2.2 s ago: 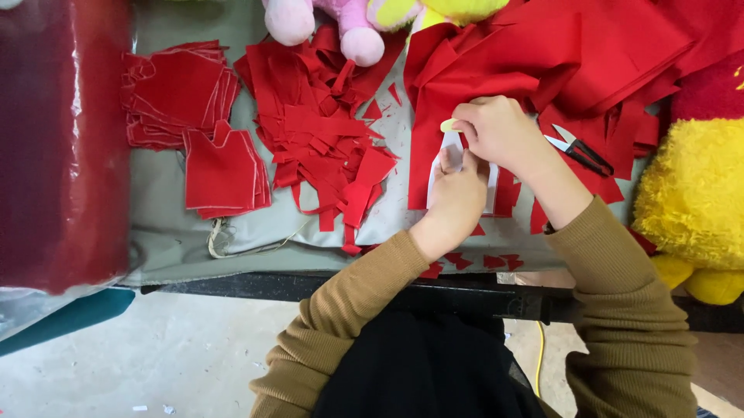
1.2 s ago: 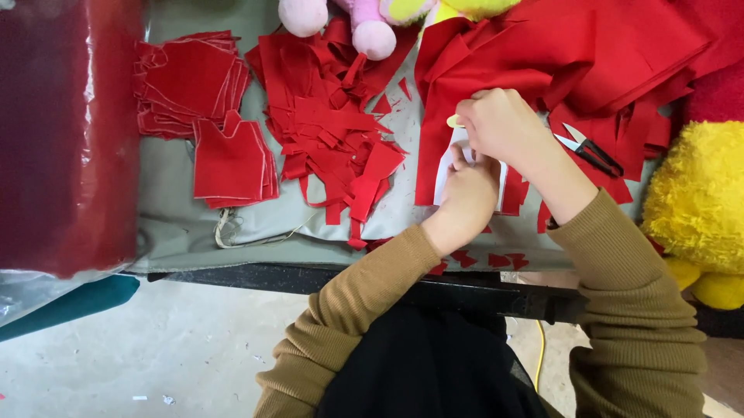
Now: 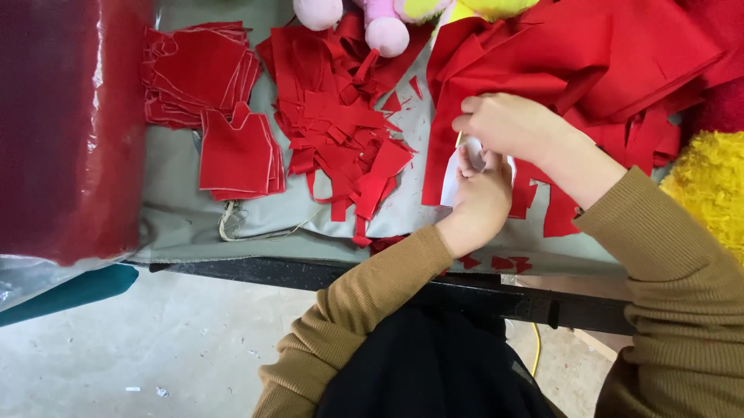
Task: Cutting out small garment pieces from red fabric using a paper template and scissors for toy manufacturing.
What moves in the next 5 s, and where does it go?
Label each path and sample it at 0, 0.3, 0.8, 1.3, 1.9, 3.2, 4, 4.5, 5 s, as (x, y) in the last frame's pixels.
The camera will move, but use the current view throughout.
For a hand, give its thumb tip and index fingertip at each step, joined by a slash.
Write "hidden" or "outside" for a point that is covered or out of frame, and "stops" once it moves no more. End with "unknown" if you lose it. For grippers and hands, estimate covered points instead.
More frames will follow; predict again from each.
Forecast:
yellow tailor's chalk: (460, 137) (449, 154) (444, 174) (443, 201) (506, 125) (506, 135) hidden hidden (487, 138)
left hand: (486, 197)/(497, 169) (497, 199)/(496, 174) (497, 197)/(490, 172) (488, 197)/(488, 167) (495, 191)/(499, 157) (491, 198)/(478, 164) stops
right hand: (483, 143)/(476, 133) (466, 151)/(470, 154) (463, 167)/(465, 170) (448, 196)/(452, 203) (514, 130)/(521, 127) (512, 136)/(513, 129) (512, 136)/(503, 141) (507, 139)/(502, 146) (505, 134)/(503, 143)

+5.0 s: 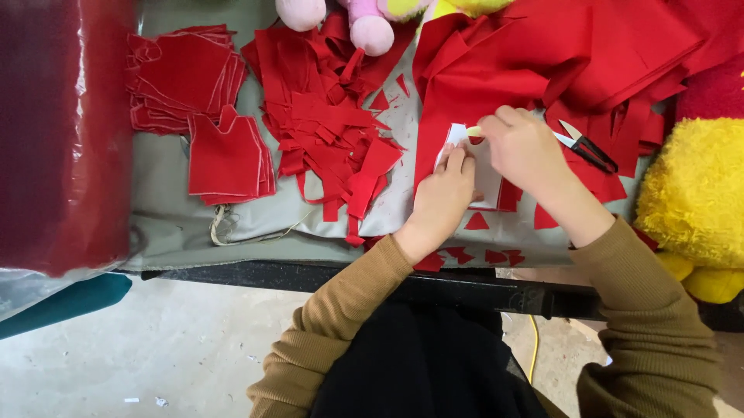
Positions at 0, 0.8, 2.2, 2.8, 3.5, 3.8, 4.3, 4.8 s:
yellow tailor's chalk: (474, 132) (482, 138) (562, 119) (557, 131) stops
white vest-shaped paper template: (467, 171) (466, 171) (422, 108) (384, 101) (385, 101) (385, 101) (383, 100) (413, 149)
black-handled thread snips: (584, 147) (584, 147) (584, 147) (582, 148) (624, 133) (624, 135) (589, 134) (557, 149)
left hand: (482, 190)/(470, 161) (480, 196)/(467, 160) (412, 120)/(392, 95) (375, 118)/(341, 86) (433, 157)/(420, 165) (432, 149)/(424, 168) (385, 125)/(350, 103) (400, 168)/(372, 114)
right hand: (492, 128)/(490, 137) (488, 141)/(487, 138) (582, 121)/(595, 117) (569, 155)/(583, 139) (611, 136)/(612, 134) (617, 137)/(599, 136) (563, 148)/(558, 134) (536, 152)/(532, 142)

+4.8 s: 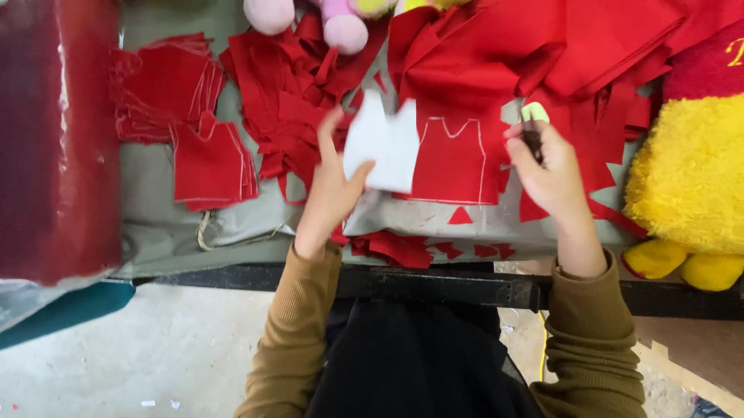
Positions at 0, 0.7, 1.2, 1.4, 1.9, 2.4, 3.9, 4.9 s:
yellow tailor's chalk: (535, 114) (535, 114) (535, 114) (535, 114) (535, 114) (535, 114) (431, 184) (419, 169)
white vest-shaped paper template: (382, 146) (384, 172) (381, 163) stops
black-handled thread snips: (531, 138) (450, 172) (458, 165) (457, 163) (454, 163) (542, 158) (532, 174) (532, 174)
left hand: (371, 166)/(340, 113) (401, 206)/(408, 156) (404, 195)/(412, 156) stops
right hand: (513, 142)/(508, 133) (434, 186)/(437, 162) (437, 177)/(441, 163) (440, 177)/(444, 165) (462, 164)/(445, 169) (539, 164)/(536, 154) (431, 183)/(435, 165) (420, 151)/(427, 147)

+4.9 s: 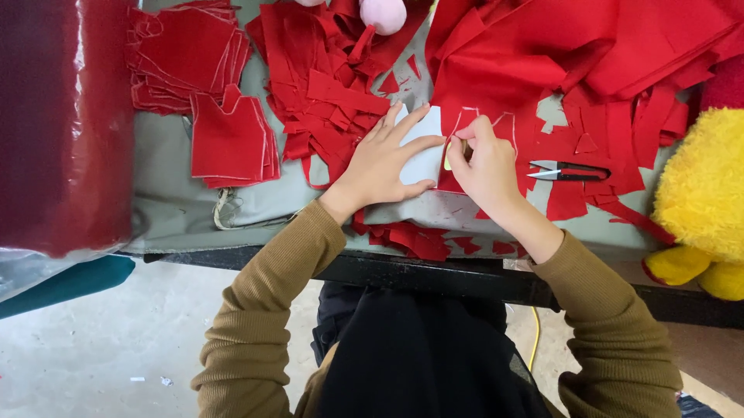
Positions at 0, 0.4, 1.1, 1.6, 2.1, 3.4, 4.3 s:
yellow tailor's chalk: (452, 158) (451, 157) (455, 145) (452, 181) (450, 163) (554, 132) (528, 143)
right hand: (452, 140)/(461, 136) (445, 136)/(452, 134) (446, 135)/(451, 136) (443, 175)/(447, 173) (447, 155)/(450, 157) (575, 116)/(577, 119) (544, 127)/(547, 123)

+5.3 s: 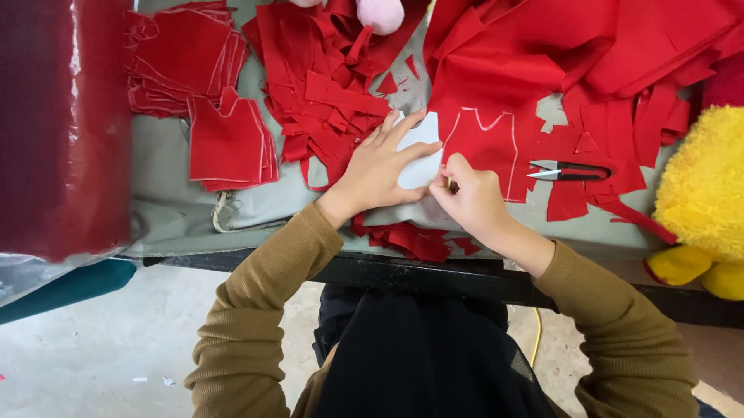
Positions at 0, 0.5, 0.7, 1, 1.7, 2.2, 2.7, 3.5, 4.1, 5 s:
yellow tailor's chalk: (450, 182) (449, 184) (457, 177) (572, 132) (618, 126) stops
white vest-shaped paper template: (410, 152) (410, 153) (410, 153) (406, 153) (387, 142) stops
black-handled thread snips: (568, 172) (568, 172) (568, 172) (569, 171) (571, 168) (613, 144) (597, 116) (510, 199) (572, 139) (575, 153)
left hand: (425, 196)/(437, 150) (426, 195)/(437, 150) (428, 196)/(436, 150) (426, 195)/(433, 148) (426, 173)/(424, 153) (412, 150)/(402, 137) (470, 194)/(468, 170) (469, 152)/(466, 146) (477, 163)/(485, 154) (473, 166)/(513, 186)
right hand: (443, 173)/(447, 179) (439, 175)/(445, 182) (469, 163)/(471, 166) (600, 121)/(599, 117) (561, 181)/(565, 164) (601, 150)/(620, 133) (610, 118)/(578, 104) (504, 199)/(499, 202) (582, 133)/(565, 133) (564, 158)/(554, 149)

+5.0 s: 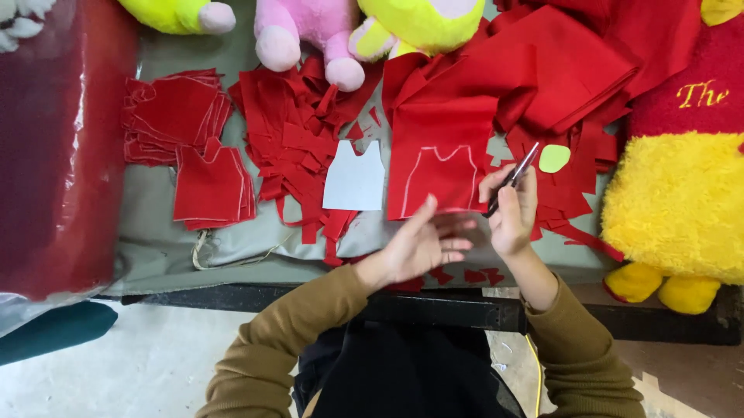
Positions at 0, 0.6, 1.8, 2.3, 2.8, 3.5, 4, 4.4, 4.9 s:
black-handled thread snips: (511, 180) (445, 198) (461, 188) (461, 188) (460, 187) stops
large red fabric sheet: (443, 128) (417, 113) (423, 126) (424, 126) (423, 126) (425, 124) stops
left hand: (428, 196)/(469, 214) (432, 155)/(406, 150) (461, 184)/(451, 174) (461, 178)/(456, 174) (460, 180)/(457, 177) (463, 181)/(461, 178) (463, 183)/(461, 181) (468, 184)/(467, 182) (468, 185)/(467, 185)
right hand: (504, 184)/(496, 178) (439, 206)/(438, 195) (463, 188)/(449, 188) (461, 187)/(448, 189) (461, 188)/(449, 192) (460, 187)/(451, 192) (465, 186)/(460, 192) (466, 182)/(464, 197) (465, 182)/(465, 196)

